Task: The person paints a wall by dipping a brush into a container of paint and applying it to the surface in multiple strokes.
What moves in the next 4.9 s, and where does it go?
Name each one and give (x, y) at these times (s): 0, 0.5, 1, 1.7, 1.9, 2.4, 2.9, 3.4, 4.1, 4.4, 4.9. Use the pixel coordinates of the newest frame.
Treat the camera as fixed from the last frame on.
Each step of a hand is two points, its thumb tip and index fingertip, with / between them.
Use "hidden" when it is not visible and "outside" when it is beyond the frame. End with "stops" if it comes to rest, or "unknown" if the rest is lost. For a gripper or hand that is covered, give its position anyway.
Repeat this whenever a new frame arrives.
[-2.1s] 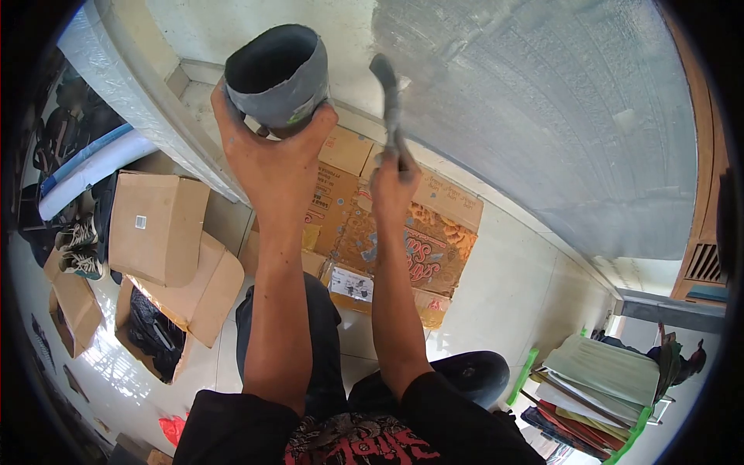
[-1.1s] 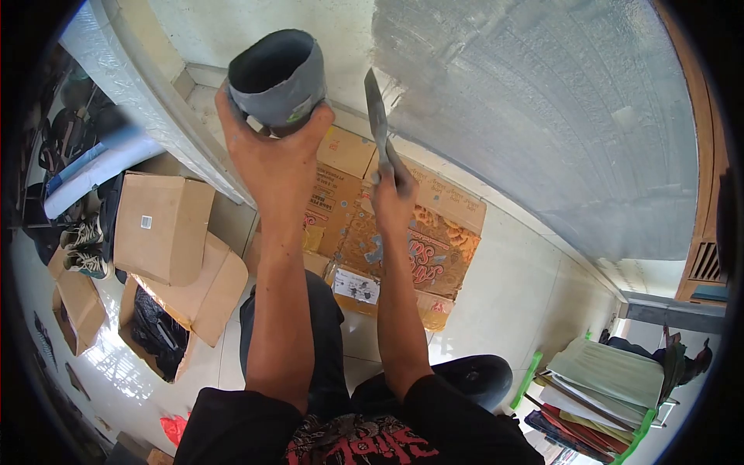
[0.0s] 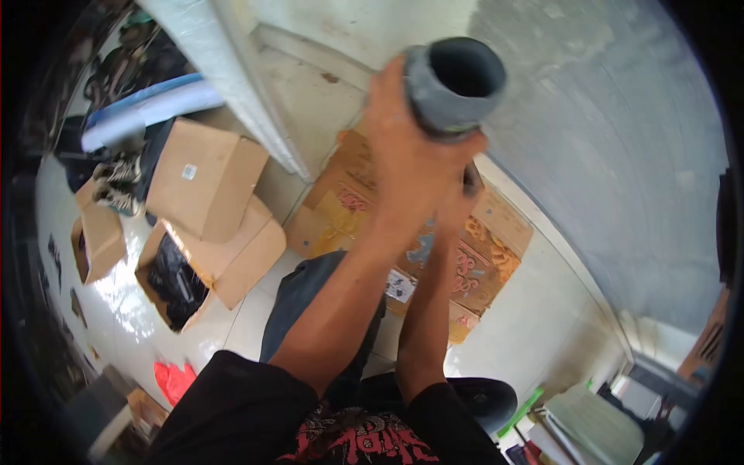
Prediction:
grey plastic paint container: (455, 88) (408, 70) (404, 69) (401, 64) (391, 63) (386, 63) (379, 59) (370, 56) (376, 60) (391, 69) (393, 73)
grey paint-covered brush: (470, 180) (455, 124) (456, 133) (492, 167) (456, 151) (457, 146) (450, 137) (449, 132) (468, 171) (454, 139) (450, 133)
left hand: (467, 124)/(423, 58) (442, 106)/(389, 49) (443, 106)/(383, 48) (439, 103)/(375, 40) (432, 98)/(370, 40) (430, 97)/(362, 38) (425, 96)/(360, 38) (418, 93)/(349, 39) (425, 99)/(353, 37) (436, 106)/(367, 39) (440, 102)/(367, 43)
right hand: (458, 162)/(462, 147) (455, 158)/(460, 143) (456, 163)/(463, 148) (480, 192)/(485, 181) (457, 181)/(462, 165) (460, 177)/(465, 162) (456, 167)/(461, 152) (451, 166)/(459, 152) (461, 192)/(468, 182) (453, 164)/(459, 152) (455, 155)/(459, 142)

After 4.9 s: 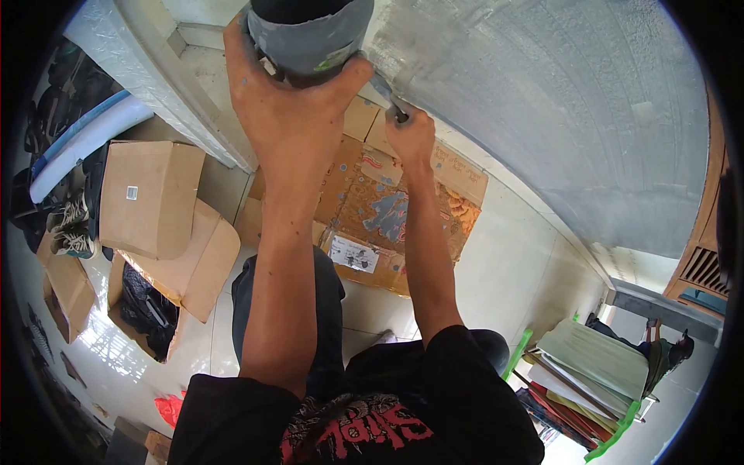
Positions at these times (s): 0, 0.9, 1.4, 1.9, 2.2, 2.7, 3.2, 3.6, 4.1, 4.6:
grey plastic paint container: (308, 33) (330, 27) (431, 90) (498, 163) (513, 200) (521, 219) (546, 229) (559, 284) (465, 231) (442, 184)
grey paint-covered brush: (385, 93) (455, 129) (583, 165) (599, 223) (603, 261) (596, 252) (619, 269) (612, 302) (546, 260) (618, 267)
left hand: (365, 53)/(278, 8) (363, 67)/(297, 0) (421, 141)/(420, 43) (467, 198)/(505, 116) (482, 231)/(523, 159) (494, 250)/(527, 180) (520, 260)/(553, 195) (537, 314)/(575, 253) (452, 266)/(465, 199) (427, 234)/(436, 138)
right hand: (393, 113)/(396, 100) (475, 157)/(473, 142) (640, 240)/(639, 205) (629, 264)/(645, 243) (615, 297)/(630, 270) (587, 264)/(604, 255) (612, 279)/(630, 269) (603, 314)/(618, 299) (543, 281)/(543, 255) (626, 275)/(641, 252)

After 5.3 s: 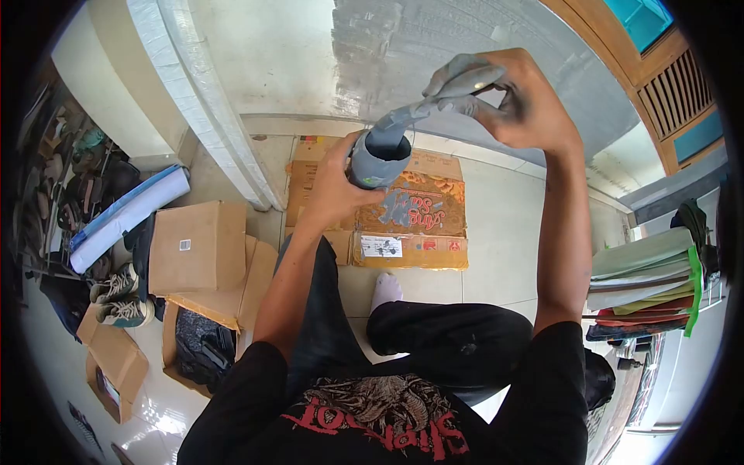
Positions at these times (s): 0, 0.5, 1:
grey plastic paint container: (378, 160) (379, 151) (365, 147)
grey paint-covered brush: (428, 106) (429, 115) (411, 121)
left hand: (382, 193)/(367, 137) (376, 179)/(369, 128) (364, 174)/(350, 124)
right hand: (462, 104)/(446, 88) (452, 128)/(448, 113) (436, 131)/(428, 118)

